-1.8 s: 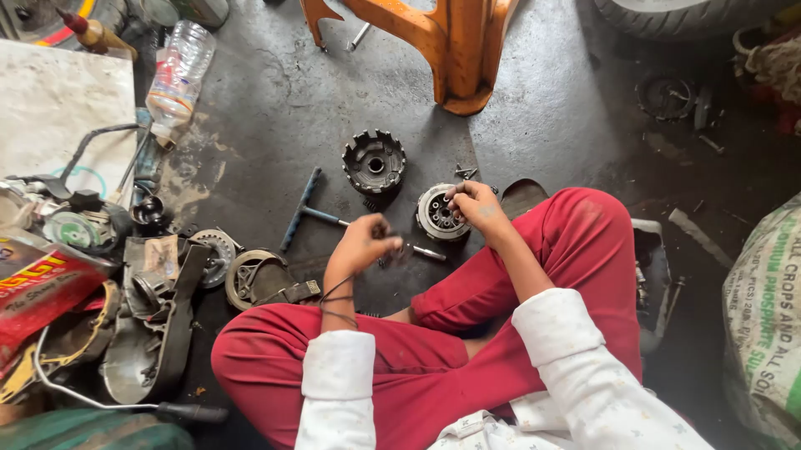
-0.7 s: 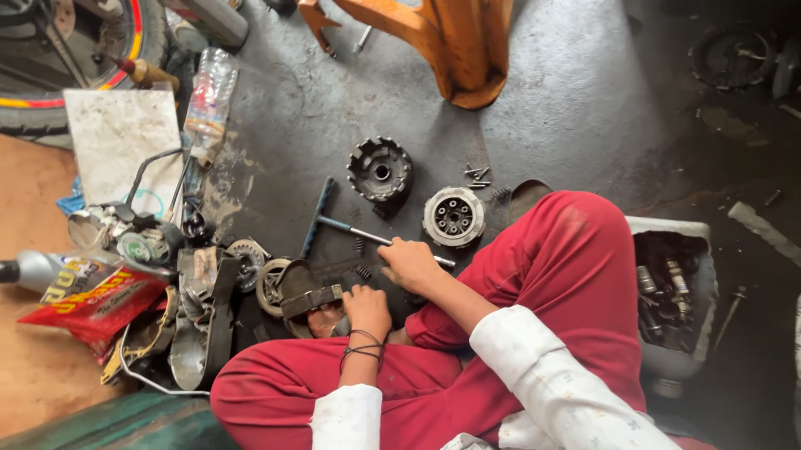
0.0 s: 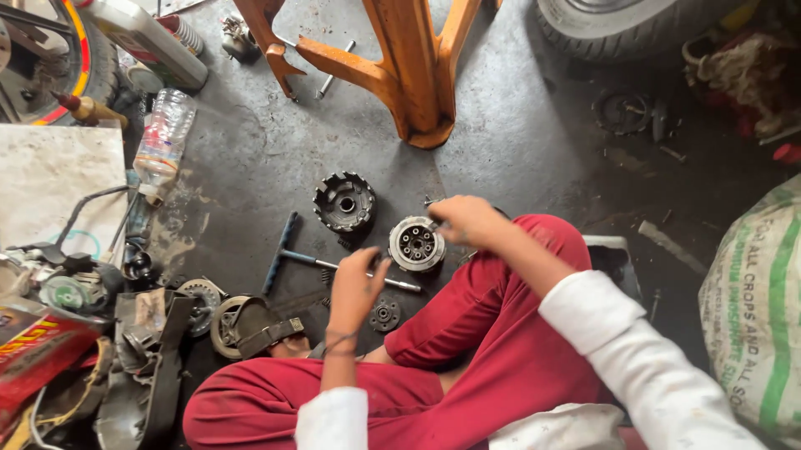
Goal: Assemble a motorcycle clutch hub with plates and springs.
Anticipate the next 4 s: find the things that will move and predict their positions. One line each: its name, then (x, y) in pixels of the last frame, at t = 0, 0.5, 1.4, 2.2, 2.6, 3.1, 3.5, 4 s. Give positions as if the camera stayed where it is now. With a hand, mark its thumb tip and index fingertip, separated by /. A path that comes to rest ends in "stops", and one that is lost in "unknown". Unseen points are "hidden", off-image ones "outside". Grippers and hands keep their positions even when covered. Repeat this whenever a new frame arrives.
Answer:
dark coil spring: (327, 301) (327, 301) hidden (402, 232) (412, 231) hidden hidden hidden
dark coil spring: hidden hidden (472, 216) (423, 232) (422, 232) hidden hidden hidden
left hand: (388, 261)/(378, 252) (403, 255)/(401, 246) (344, 294)/(329, 296) (399, 239)/(399, 227) (409, 241)/(412, 229) (407, 240)/(410, 232) (337, 274)/(324, 271) (326, 274)/(319, 276)
right hand: (437, 231)/(433, 219) (434, 239)/(427, 232) (470, 229)/(475, 214) (435, 251)/(429, 238) (443, 248)/(432, 240) (428, 225)/(427, 211) (411, 235)/(412, 223) (349, 258)/(342, 238)

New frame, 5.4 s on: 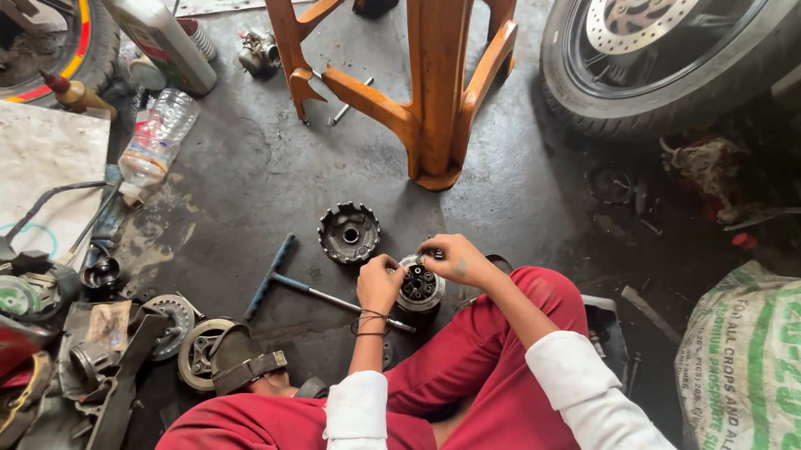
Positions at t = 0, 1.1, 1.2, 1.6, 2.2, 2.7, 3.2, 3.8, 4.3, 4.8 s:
round clutch lifter plate with holes: (383, 351) (383, 351) (383, 351) (383, 351) (383, 351) (383, 322) (435, 290) (433, 274) (421, 273) (420, 272)
small steel bolt: hidden (432, 252) (432, 252) (424, 253) (429, 255) (477, 268) (501, 300) (463, 271) (422, 262) hidden
left hand: (405, 267)/(395, 267) (422, 298)/(421, 278) (421, 297)/(421, 277) (416, 299)/(414, 275) (389, 356)/(357, 322) (389, 326)/(367, 292) (428, 300)/(410, 267) (432, 295)/(417, 258) (434, 291)/(412, 262) (437, 290)/(412, 262)
right hand: (426, 261)/(421, 250) (432, 240)/(427, 240) (438, 245)/(427, 239) (434, 245)/(426, 242) (429, 262)/(425, 252) (486, 271)/(474, 258) (504, 307)/(499, 295) (467, 279)/(463, 266) (426, 268)/(424, 258) (427, 267)/(423, 257)

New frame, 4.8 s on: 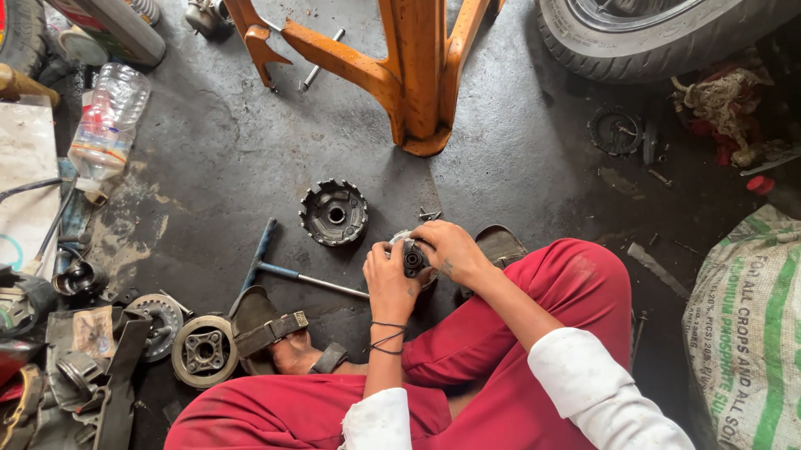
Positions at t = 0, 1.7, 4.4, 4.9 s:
round clutch lifter plate with holes: (412, 257) (395, 260) hidden hidden
left hand: (431, 269)/(403, 243) (405, 259)/(382, 240) unknown
right hand: (419, 246)/(414, 237) (390, 245)/(404, 251) (399, 261)/(403, 251) (397, 261)/(402, 251)

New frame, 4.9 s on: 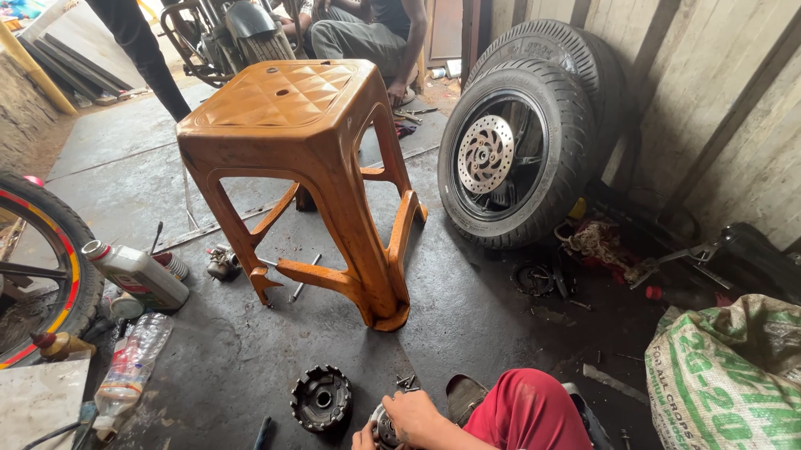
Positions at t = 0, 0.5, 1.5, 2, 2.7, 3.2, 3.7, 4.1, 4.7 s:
round clutch lifter plate with holes: hidden (392, 427) (394, 427) (394, 427) (394, 411) (401, 414) stops
right hand: (391, 418)/(394, 407) (392, 417)/(394, 404) (392, 416)/(396, 402) (393, 418)/(395, 404) (388, 383)/(402, 381) (434, 359)/(433, 350) (411, 369)/(399, 356) (393, 390)/(390, 382) (396, 409)/(389, 401)

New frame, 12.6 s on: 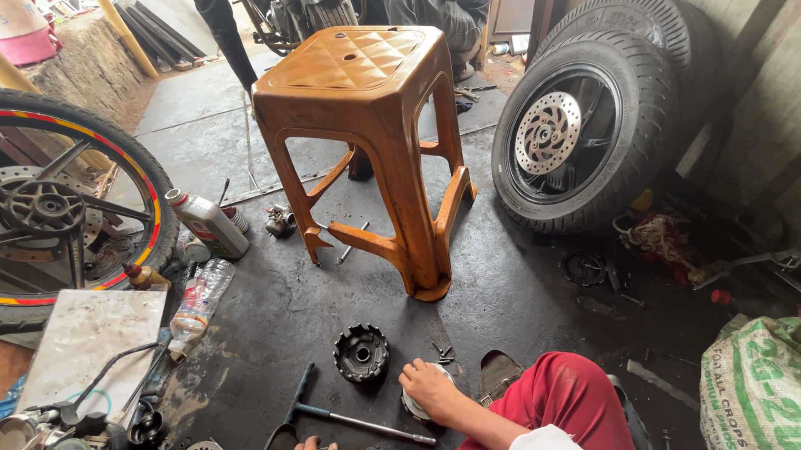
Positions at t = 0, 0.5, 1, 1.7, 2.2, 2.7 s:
right hand: (428, 399)/(409, 383) (421, 394)/(409, 377) (425, 393)/(411, 375) (429, 385)/(412, 368) (427, 385)/(414, 367) (455, 332)/(459, 325)

